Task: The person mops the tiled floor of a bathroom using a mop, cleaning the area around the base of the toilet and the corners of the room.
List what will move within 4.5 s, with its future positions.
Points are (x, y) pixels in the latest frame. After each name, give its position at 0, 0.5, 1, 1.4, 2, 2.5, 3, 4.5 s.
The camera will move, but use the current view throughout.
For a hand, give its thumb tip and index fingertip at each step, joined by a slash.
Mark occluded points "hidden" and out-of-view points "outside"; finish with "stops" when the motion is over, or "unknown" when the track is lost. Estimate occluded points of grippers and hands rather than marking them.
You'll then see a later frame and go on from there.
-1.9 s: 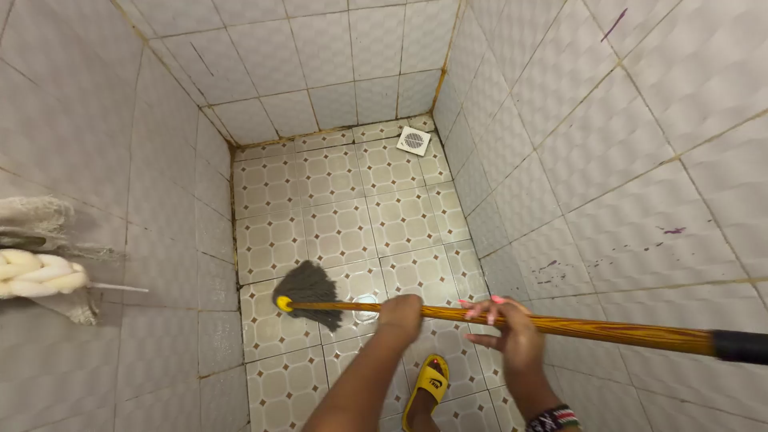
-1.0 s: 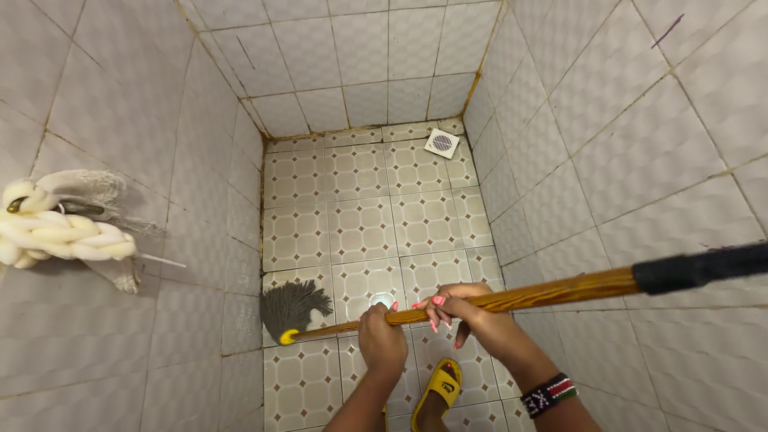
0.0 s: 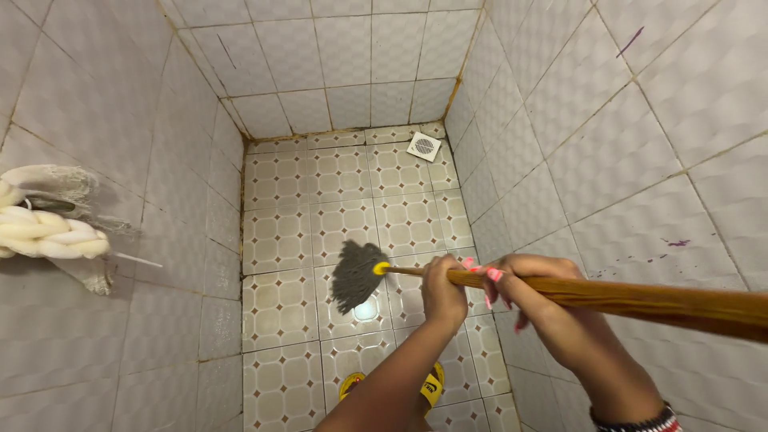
string mop with wood-grain handle: (462, 277) (523, 284) (496, 310) (431, 317) (355, 324) (342, 341) (429, 331) (664, 345)
left hand: (460, 273)/(459, 275) (526, 301)/(511, 297) (485, 328)/(474, 317) (424, 330)/(414, 320) (356, 330)/(348, 330) (348, 337)/(343, 343) (423, 311)/(416, 327) (627, 346)/(625, 343)
right hand: (494, 268)/(493, 304) (600, 250)/(596, 290) (587, 290)/(573, 312) (494, 297)/(488, 319) (392, 297)/(396, 326) (357, 314)/(364, 346) (471, 321)/(479, 354) outside

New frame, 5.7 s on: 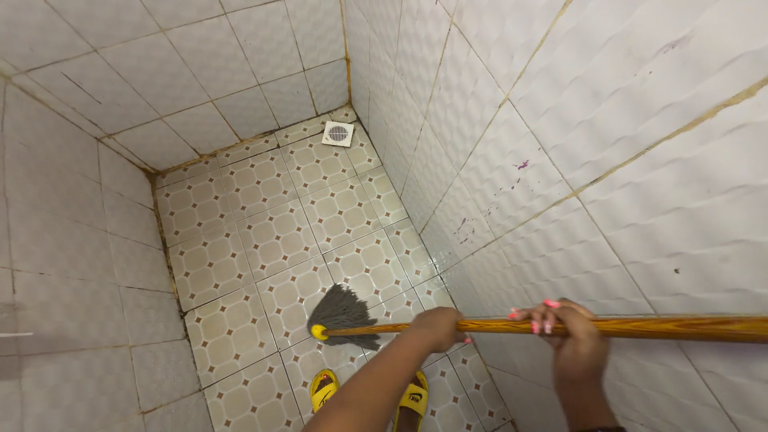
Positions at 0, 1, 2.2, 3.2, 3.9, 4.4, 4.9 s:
string mop with wood-grain handle: (474, 325) (367, 324) (489, 273) (543, 322) (471, 360) (358, 405) (337, 425)
left hand: (469, 343)/(458, 332) (365, 317)/(361, 322) (486, 274)/(483, 273) (538, 336)/(521, 328) (469, 365)/(457, 360) (360, 401)/(350, 397) (347, 417)/(337, 415)
right hand: (556, 304)/(552, 324) (393, 295)/(403, 318) (519, 266)/(526, 297) (647, 298)/(655, 326) (556, 342)/(562, 364) (410, 391)/(410, 411) (368, 401)/(383, 427)

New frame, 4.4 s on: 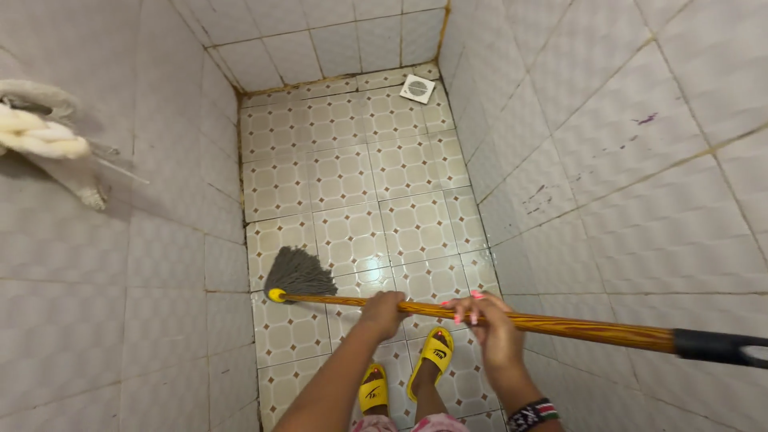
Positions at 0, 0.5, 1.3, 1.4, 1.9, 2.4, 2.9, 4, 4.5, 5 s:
string mop with wood-grain handle: (418, 308) (400, 315) (482, 266) (498, 262) (564, 283) (549, 320) (464, 341) (449, 279) (514, 263) (579, 283)
left hand: (412, 314)/(403, 309) (400, 321)/(391, 318) (480, 263)/(471, 265) (491, 262)/(485, 263) (570, 295)/(545, 296) (544, 334)/(528, 324) (453, 352)/(450, 343) (441, 264)/(439, 275) (508, 261)/(503, 259) (578, 295)/(558, 291)
right hand: (481, 298)/(479, 315) (449, 287)/(459, 311) (552, 240)/(562, 278) (568, 239)/(579, 281) (674, 245)/(678, 287) (672, 292)/(673, 315) (543, 330)/(539, 341) (490, 252)/(502, 290) (581, 248)/(581, 289) (669, 270)/(664, 307)

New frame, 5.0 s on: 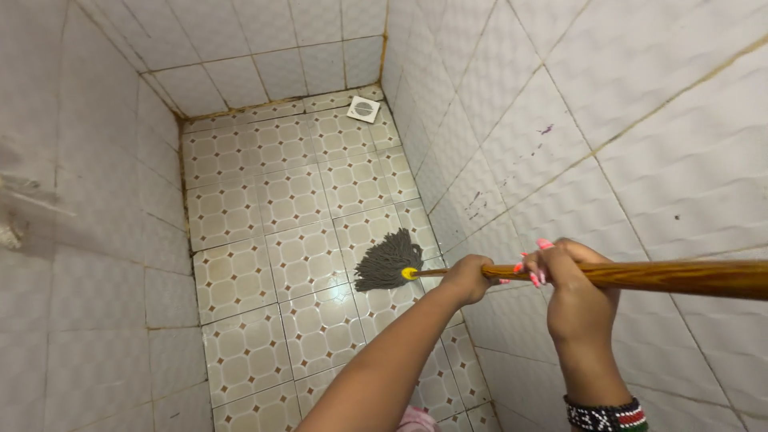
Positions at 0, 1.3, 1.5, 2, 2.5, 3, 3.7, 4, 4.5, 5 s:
string mop with wood-grain handle: (499, 271) (471, 326) (437, 327) (334, 345) (318, 374) (399, 381) (508, 336) (547, 330) (593, 368) (612, 403)
left hand: (507, 284)/(491, 283) (448, 334)/(442, 326) (423, 336)/(414, 327) (332, 348)/(325, 344) (324, 372)/(317, 370) (392, 364)/(386, 370) (495, 311)/(480, 321) (528, 312)/(519, 315) (572, 359)/(561, 352) (598, 408)/(577, 395)
right hand: (551, 247)/(550, 278) (553, 321)/(553, 339) (508, 320)/(507, 332) (378, 332)/(378, 353) (343, 359)/(351, 390) (445, 378)/(460, 404) (583, 347)/(593, 383) (623, 358)/(623, 389) (693, 393)/(684, 427) (757, 414)/outside

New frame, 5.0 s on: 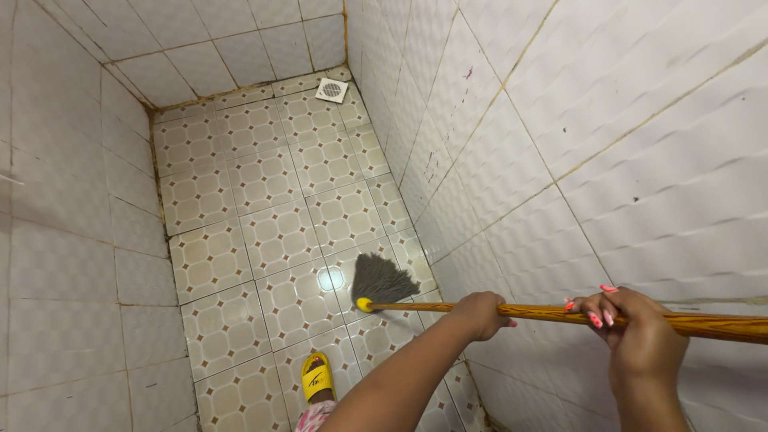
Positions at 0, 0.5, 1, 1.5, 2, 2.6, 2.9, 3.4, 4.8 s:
string mop with wood-grain handle: (516, 311) (471, 312) (374, 318) (327, 303) (376, 257) (462, 263) (512, 291) (528, 342) (369, 370)
left hand: (515, 325)/(501, 318) (468, 326)/(457, 317) (376, 331)/(365, 326) (325, 308)/(323, 307) (386, 262)/(381, 262) (466, 270)/(465, 272) (511, 303)/(506, 303) (528, 355)/(510, 348) (371, 339)/(367, 354)
right hand: (614, 289)/(614, 312) (552, 286)/(553, 305) (426, 290)/(427, 308) (351, 269)/(354, 288) (397, 220)/(418, 240) (484, 245)/(499, 276) (560, 267)/(577, 297) (626, 322)/(630, 360) (382, 382)/(412, 405)

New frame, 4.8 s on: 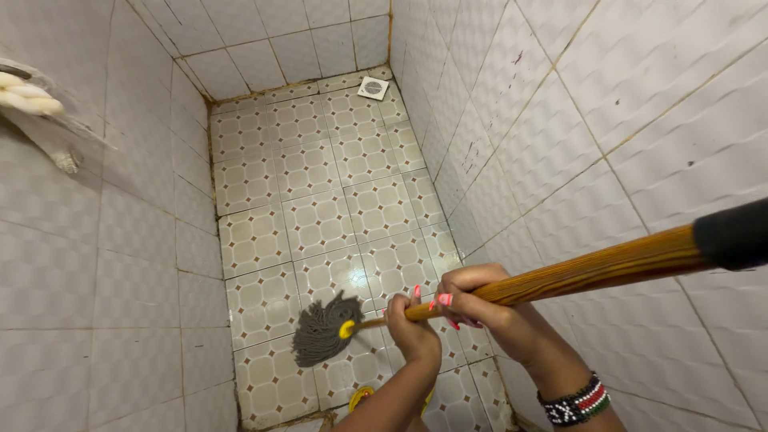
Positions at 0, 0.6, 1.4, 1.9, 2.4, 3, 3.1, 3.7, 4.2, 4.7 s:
string mop with wood-grain handle: (421, 311) (512, 273) (544, 311) (452, 309) (421, 307) (457, 287) (470, 283) (559, 291) (540, 318) (475, 314)
left hand: (417, 298)/(413, 310) (505, 273)/(500, 273) (529, 324)/(514, 316) (436, 311)/(431, 310) (416, 304)/(406, 310) (434, 274)/(437, 284) (449, 268)/(451, 278) (560, 305)/(549, 299) (532, 331)/(523, 324) (467, 324)/(463, 320)
right hand: (446, 297)/(472, 320) (555, 258)/(565, 300) (653, 295)/(638, 323) (518, 294)/(515, 315) (470, 287)/(480, 309) (491, 285)/(502, 309) (508, 285)/(512, 308) (638, 264)/(636, 278) (649, 301)/(649, 321) (559, 294)/(557, 314)

